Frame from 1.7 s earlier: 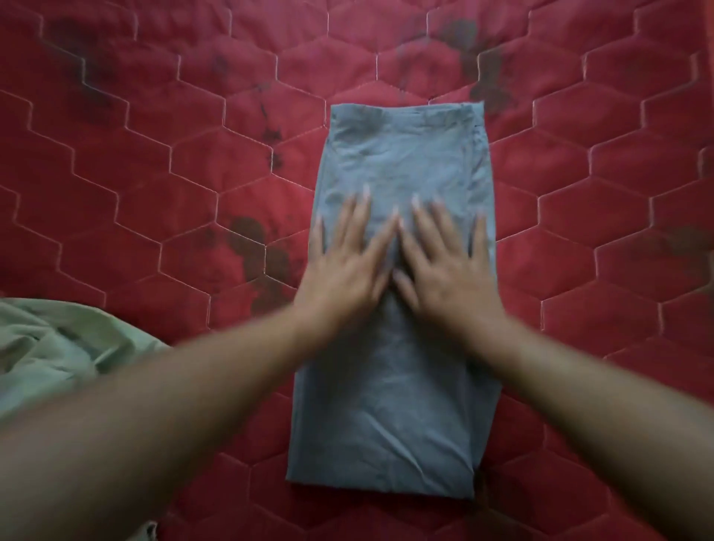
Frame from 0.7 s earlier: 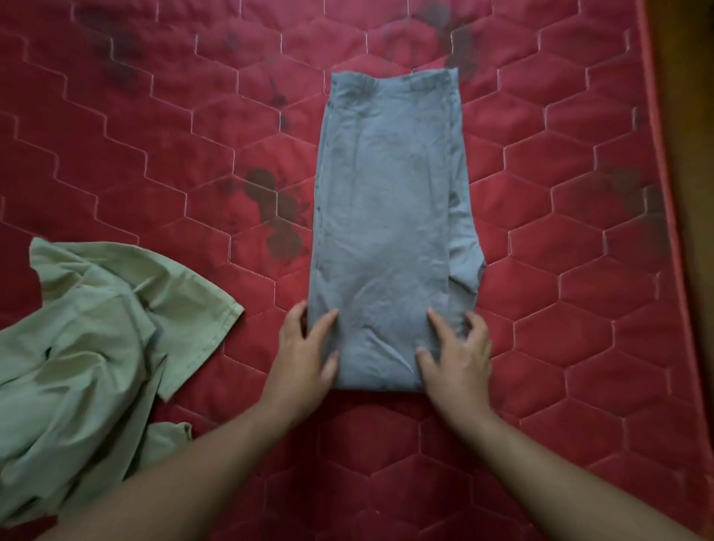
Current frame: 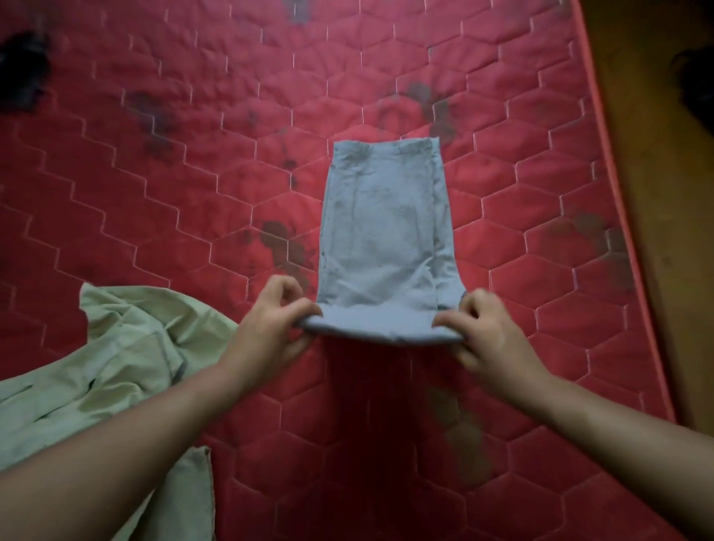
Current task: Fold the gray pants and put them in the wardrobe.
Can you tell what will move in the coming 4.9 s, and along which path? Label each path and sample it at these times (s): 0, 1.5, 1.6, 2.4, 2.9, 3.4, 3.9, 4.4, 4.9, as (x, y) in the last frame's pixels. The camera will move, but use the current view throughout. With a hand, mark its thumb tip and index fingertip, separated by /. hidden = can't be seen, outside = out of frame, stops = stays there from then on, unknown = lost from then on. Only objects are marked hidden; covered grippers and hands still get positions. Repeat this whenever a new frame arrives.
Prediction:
gray pants: (386, 251) (390, 204) (390, 204) (393, 214) (390, 332) (399, 217) (384, 263) stops
left hand: (312, 330)/(317, 315) (377, 193)/(371, 157) (379, 191)/(372, 156) (376, 178)/(365, 143) (356, 281)/(353, 269) (344, 242)/(344, 216) (370, 292)/(365, 259) (373, 259)/(368, 224) (356, 280)/(340, 242)
right hand: (449, 342)/(439, 323) (390, 190)/(403, 154) (394, 188)/(407, 151) (396, 175)/(410, 144) (424, 289)/(424, 265) (451, 238)/(461, 209) (382, 303)/(398, 265) (387, 256)/(398, 220) (417, 269)/(443, 244)

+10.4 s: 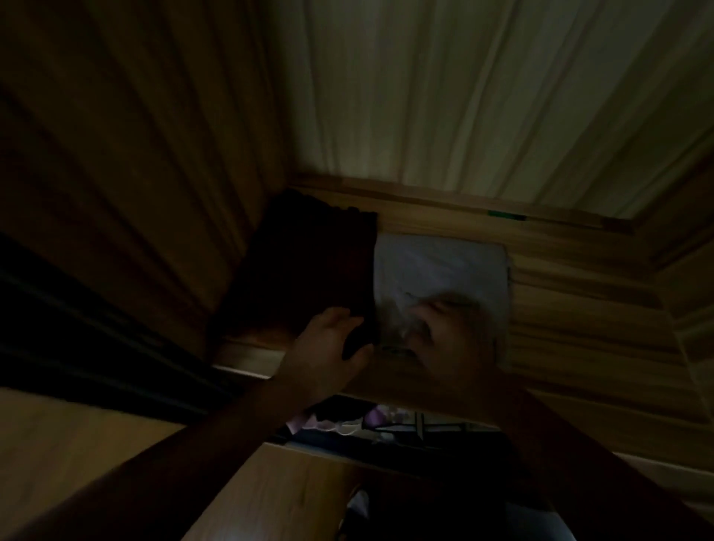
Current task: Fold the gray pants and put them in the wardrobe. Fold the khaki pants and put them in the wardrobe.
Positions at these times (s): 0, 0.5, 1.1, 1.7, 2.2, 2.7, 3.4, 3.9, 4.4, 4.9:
left hand: (375, 346)/(361, 317) outside/(73, 520) outside unknown
right hand: (404, 330)/(407, 321) outside/(99, 496) outside unknown

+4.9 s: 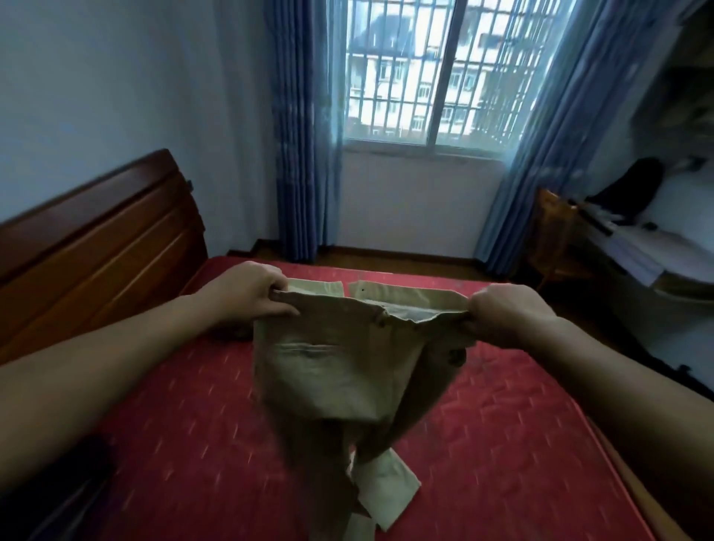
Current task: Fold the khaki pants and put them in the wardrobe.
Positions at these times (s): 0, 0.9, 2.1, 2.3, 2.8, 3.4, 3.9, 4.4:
khaki pants: (351, 385) (352, 380) (423, 354) (431, 355) (463, 354) (478, 348) (461, 355) (440, 357)
left hand: (296, 313)/(281, 303) (272, 288)/(315, 267) (342, 265)/(357, 264) (363, 263)/(377, 263) (451, 241)/(451, 241) (448, 252)/(462, 250) (436, 265)/(445, 265) (419, 261)/(422, 262)
right hand: (450, 318)/(471, 320) (454, 299)/(442, 288) (515, 249)/(503, 242) (522, 252)/(522, 251) (491, 217)/(497, 220) (495, 240)/(497, 255) (497, 275)/(516, 280) (484, 279)/(469, 270)

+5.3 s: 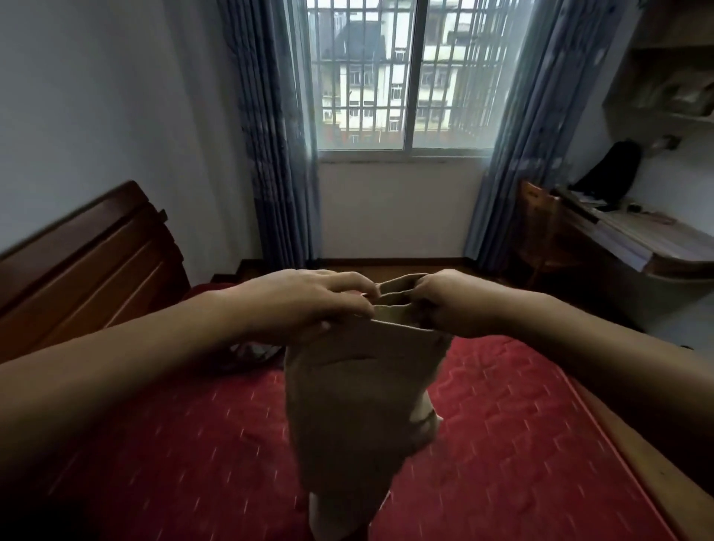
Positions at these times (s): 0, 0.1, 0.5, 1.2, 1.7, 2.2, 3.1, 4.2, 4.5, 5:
khaki pants: (357, 413) (355, 412) (381, 406) (363, 380) (381, 358) (369, 324) (375, 310) (391, 324) (376, 319) (361, 310)
left hand: (335, 328)/(377, 313) (340, 336)/(377, 325) (339, 316)/(341, 316) (338, 278)/(338, 278) (318, 228)/(308, 232) (336, 192)/(329, 171) (302, 167)/(299, 152) (380, 163)/(398, 151) (348, 166)/(370, 155) (357, 155)/(373, 146)
right hand: (420, 318)/(412, 321) (415, 318)/(404, 317) (439, 314)/(448, 322) (435, 283)/(452, 294) (447, 225)/(436, 225) (480, 202)/(464, 212) (442, 225)/(440, 173) (499, 299)/(488, 318) (481, 319)/(474, 306) (448, 323)/(450, 317)

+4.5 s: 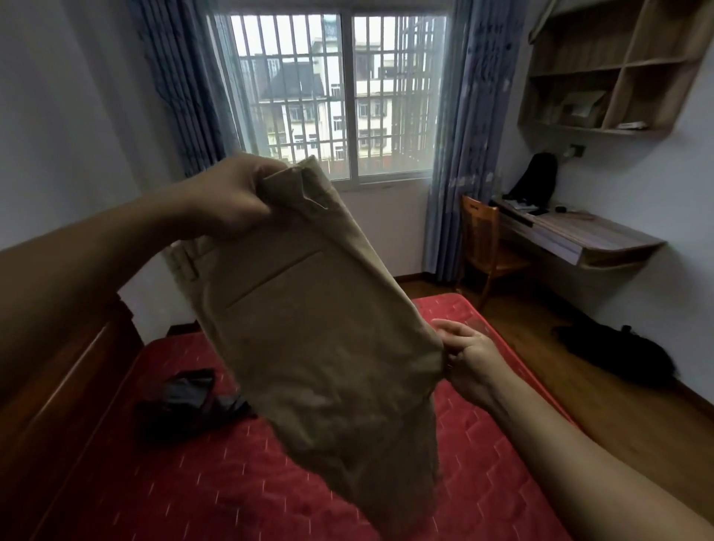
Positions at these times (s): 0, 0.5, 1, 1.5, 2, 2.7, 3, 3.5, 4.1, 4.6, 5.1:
khaki pants: (335, 357) (319, 352) (323, 357) (360, 371) (489, 429) outside (614, 464) (437, 464) (401, 454) (380, 440) (380, 440)
left hand: (285, 216)/(304, 204) (292, 206)/(305, 196) (319, 200)/(327, 190) (369, 218)/(363, 206) (493, 280)/(513, 221) outside (529, 320)/(522, 282) (393, 369)/(413, 363) (363, 366)/(367, 366) (348, 378)/(342, 362) (371, 434)/(360, 421)
right hand: (436, 339)/(427, 327) (406, 348)/(407, 341) (411, 357)/(402, 353) (415, 287)/(404, 249) (529, 253)/(528, 244) outside (633, 283)/(634, 266) (482, 350)/(475, 344) (415, 355)/(411, 358) (372, 379)/(366, 368) (375, 433)/(374, 416)

